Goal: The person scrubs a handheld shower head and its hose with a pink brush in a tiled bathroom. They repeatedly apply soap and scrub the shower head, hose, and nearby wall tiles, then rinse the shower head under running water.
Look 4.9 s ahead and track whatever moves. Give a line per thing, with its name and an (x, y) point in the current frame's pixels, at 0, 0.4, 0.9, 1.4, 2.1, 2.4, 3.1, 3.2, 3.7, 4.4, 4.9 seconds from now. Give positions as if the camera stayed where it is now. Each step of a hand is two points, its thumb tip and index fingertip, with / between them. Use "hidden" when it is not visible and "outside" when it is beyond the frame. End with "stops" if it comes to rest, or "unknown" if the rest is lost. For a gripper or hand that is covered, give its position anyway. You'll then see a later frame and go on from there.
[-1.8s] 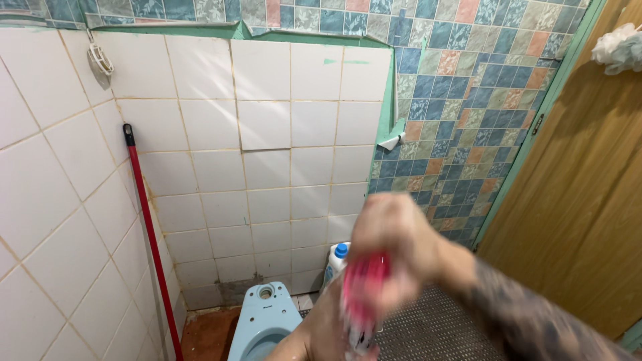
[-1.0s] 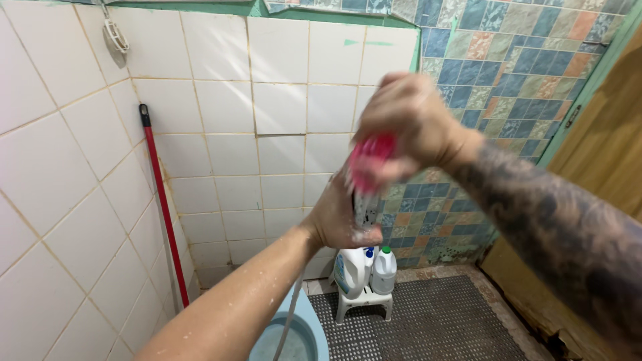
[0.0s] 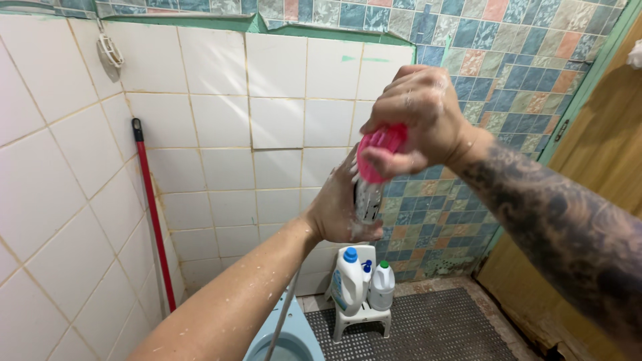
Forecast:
pink scrub brush: (380, 149) (371, 161) (367, 162) (398, 166) (347, 245) (369, 205) (402, 188) (402, 187) (359, 330) (379, 298) (365, 323)
chrome handheld shower head with hose: (367, 199) (364, 204) (362, 204) (350, 206) (322, 218) (338, 239) (352, 233) (359, 251) (337, 230) (377, 240) (356, 234)
left hand: (382, 227)/(385, 145) (380, 231)/(384, 156) (383, 229)/(385, 154) (341, 180)/(338, 169) (312, 184)/(325, 195) (326, 200)/(337, 207) (347, 195)/(350, 201) (356, 199)/(356, 207) (325, 187)/(329, 198) (379, 255)/(381, 256) (347, 247)/(359, 247)
right hand: (360, 163)/(361, 140) (354, 174)/(356, 150) (359, 151)/(362, 149) (391, 144)/(389, 146) (332, 255)/(354, 214) (353, 210)/(380, 176) (381, 198)/(415, 161) (381, 192)/(417, 151) (326, 339)/(371, 300) (359, 290)/(381, 272) (360, 317)/(373, 297)

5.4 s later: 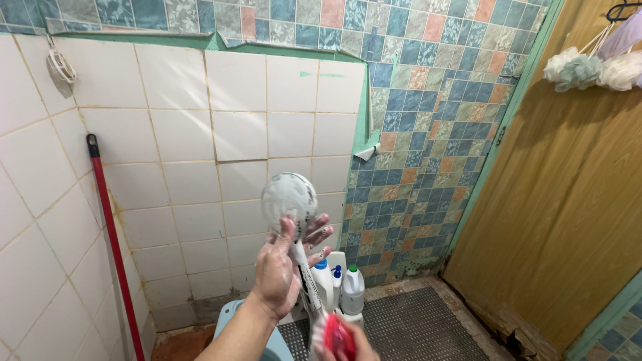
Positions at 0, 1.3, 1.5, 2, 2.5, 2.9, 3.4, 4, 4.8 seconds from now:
pink scrub brush: (335, 338) (332, 290) (331, 303) (312, 313) (310, 251) (322, 242) (358, 222) (319, 246) (273, 313)
chrome handheld shower head with hose: (290, 206) (316, 214) (315, 229) (301, 230) (323, 232) (313, 272) (326, 237) (292, 209) (243, 188)
left hand: (285, 219)/(312, 215) (290, 224)/(329, 226) (293, 238)/(331, 239) (267, 225)/(328, 226) (302, 254)/(333, 260) (307, 260)/(338, 262) (306, 242)/(341, 247) (266, 222)/(313, 220) (248, 204)/(263, 212)
right hand: (321, 338)/(336, 308) (321, 301)/(344, 254) (318, 310)/(340, 268) (297, 313)/(314, 273) (308, 257)/(314, 237) (321, 247)/(329, 229) (351, 212)/(355, 210) (316, 243)/(330, 229) (275, 304)/(282, 290)

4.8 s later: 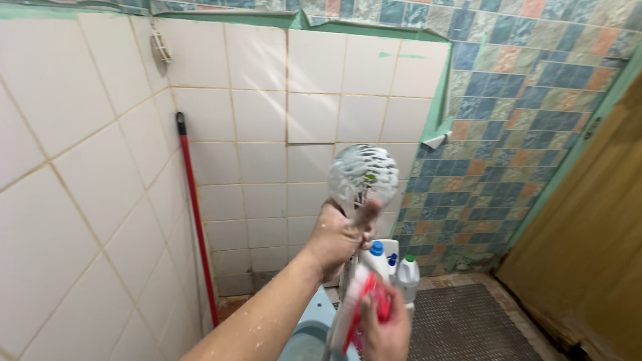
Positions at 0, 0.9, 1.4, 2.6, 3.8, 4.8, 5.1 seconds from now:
pink scrub brush: (364, 303) (350, 249) (353, 236) (342, 239) (371, 240) (368, 249) (369, 258)
chrome handheld shower head with hose: (363, 179) (345, 154) (344, 162) (337, 118) (363, 126) (374, 133) (380, 131)
left hand: (379, 198)/(375, 205) (369, 169)/(351, 183) (364, 177)/(343, 194) (371, 125)/(333, 129) (394, 138)/(375, 136) (405, 148)/(386, 145) (411, 147)/(390, 148)
right hand: (368, 294)/(371, 281) (355, 221)/(344, 236) (366, 209)/(349, 215) (340, 240)/(340, 242) (359, 243)/(353, 243) (357, 265)/(350, 257) (355, 269)/(351, 266)

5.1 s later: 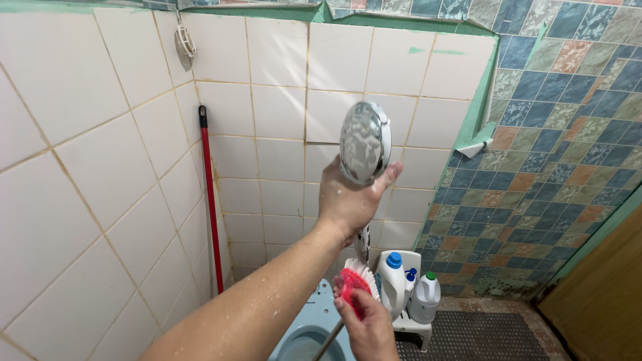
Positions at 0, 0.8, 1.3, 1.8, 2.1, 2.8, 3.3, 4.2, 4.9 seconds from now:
chrome handheld shower head with hose: (365, 143) (375, 143) (375, 161) (374, 157) (369, 149) (369, 151) (370, 154) (366, 156) (369, 161)
left hand: (400, 167)/(379, 164) (409, 173)/(387, 169) (406, 185)/(387, 177) (406, 181)/(388, 175) (401, 175)/(384, 173) (399, 175)/(381, 173) (399, 179)/(383, 175) stops

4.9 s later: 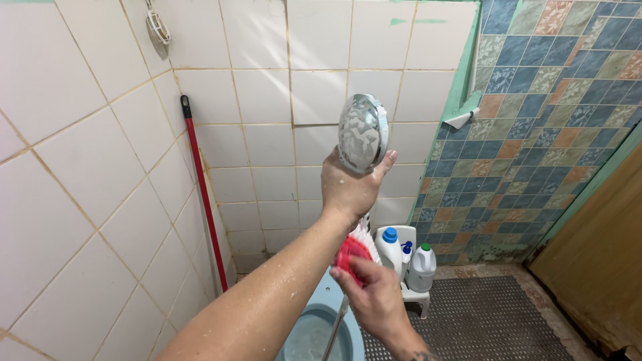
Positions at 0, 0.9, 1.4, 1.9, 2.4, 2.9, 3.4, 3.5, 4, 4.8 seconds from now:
pink scrub brush: (354, 255) (354, 253) (386, 235) (378, 248) (398, 200) (404, 196) (412, 170) (407, 175) (399, 176) (392, 196)
chrome handheld shower head with hose: (363, 133) (367, 138) (384, 153) (390, 154) (384, 173) (382, 181) (387, 177) (383, 177) (379, 171) (376, 173)
left hand: (394, 154)/(375, 151) (397, 159)/(379, 153) (414, 177)/(388, 174) (416, 185)/(382, 149) (399, 177)/(387, 176) (377, 163)/(392, 181) (381, 156)/(402, 165) (382, 156)/(400, 168) (376, 149)/(395, 166) (371, 152)/(390, 172)
right hand: (337, 271)/(335, 267) (333, 272)/(331, 268) (412, 218)/(398, 229) (401, 221)/(386, 230) (425, 169)/(403, 176) (413, 178)/(411, 204) (434, 153)/(427, 183) (432, 161)/(423, 188) (423, 158)/(413, 188) (407, 166)/(402, 196)

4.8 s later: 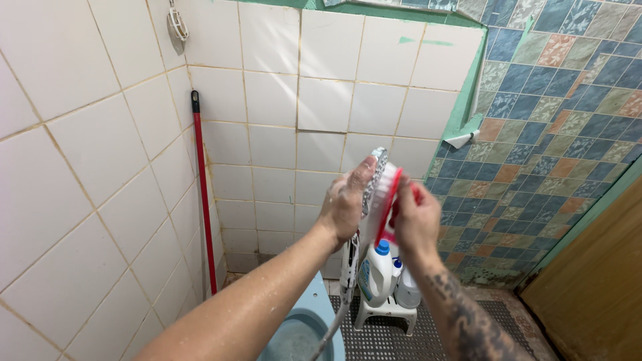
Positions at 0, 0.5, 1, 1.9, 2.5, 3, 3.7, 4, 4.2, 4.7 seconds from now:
pink scrub brush: (386, 205) (384, 214) (379, 226) (376, 201) (366, 211) (353, 200) (280, 207) (156, 336) (97, 334) (38, 358)
chrome handheld shower head with hose: (372, 180) (372, 181) (373, 183) (361, 186) (357, 172) (342, 165) (250, 234) (126, 311) outside outside
left hand: (368, 160)/(386, 181) (369, 165)/(388, 184) (368, 165)/(381, 185) (357, 169)/(379, 186) (347, 162)/(370, 181) (330, 158)/(354, 173) (220, 215)/(260, 210) (71, 313)/(144, 289) outside/(79, 358) outside
right hand: (403, 176)/(396, 205) (404, 186)/(392, 208) (399, 197)/(386, 220) (395, 184)/(392, 213) (377, 193)/(378, 218) (362, 184)/(365, 207) (271, 186)/(288, 204) (143, 337)/(173, 324) (77, 335)/(113, 326) outside/(57, 353)

